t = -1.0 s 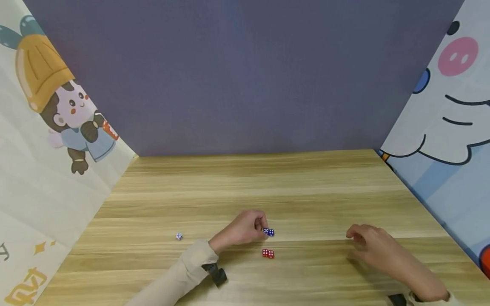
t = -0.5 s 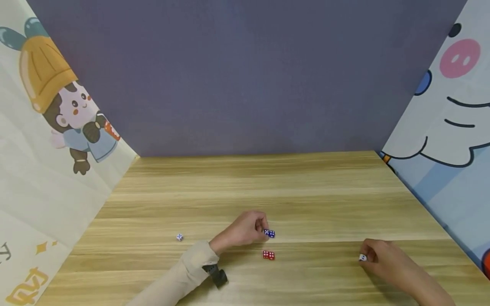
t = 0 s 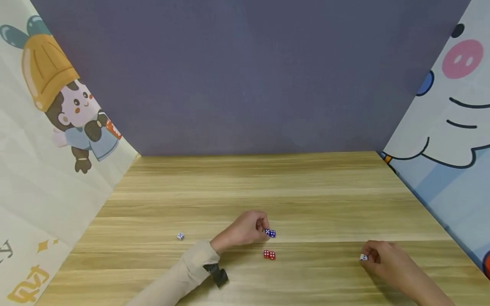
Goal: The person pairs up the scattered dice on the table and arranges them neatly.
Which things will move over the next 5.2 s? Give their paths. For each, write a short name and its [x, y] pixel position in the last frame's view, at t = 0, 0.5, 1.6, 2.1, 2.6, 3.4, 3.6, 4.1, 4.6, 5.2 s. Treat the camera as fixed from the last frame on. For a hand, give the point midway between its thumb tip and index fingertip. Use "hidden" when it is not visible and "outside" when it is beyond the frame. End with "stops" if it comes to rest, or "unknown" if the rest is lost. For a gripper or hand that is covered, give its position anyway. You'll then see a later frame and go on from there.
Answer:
small white die: [364, 257] [364, 257] [347, 242] [320, 226] [284, 213] [274, 217] stops
right hand: [365, 263] [366, 264] [349, 250] [321, 233] [286, 218] [277, 221] stops

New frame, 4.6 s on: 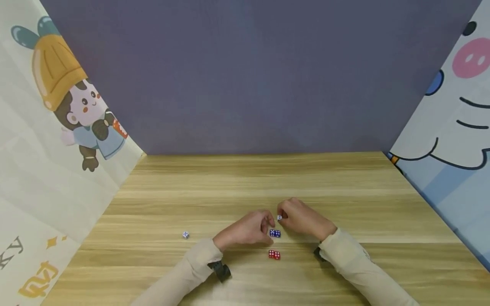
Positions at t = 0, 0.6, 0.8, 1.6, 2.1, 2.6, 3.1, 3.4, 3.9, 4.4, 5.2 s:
small white die: [185, 235] [185, 235] [185, 235] hidden hidden hidden [184, 229] [187, 224] [202, 221] [216, 216] [262, 211]
left hand: [275, 238] [270, 236] [265, 235] [216, 225] [191, 229] [188, 236] [185, 232] [189, 228] [202, 226] [218, 221] [265, 215]

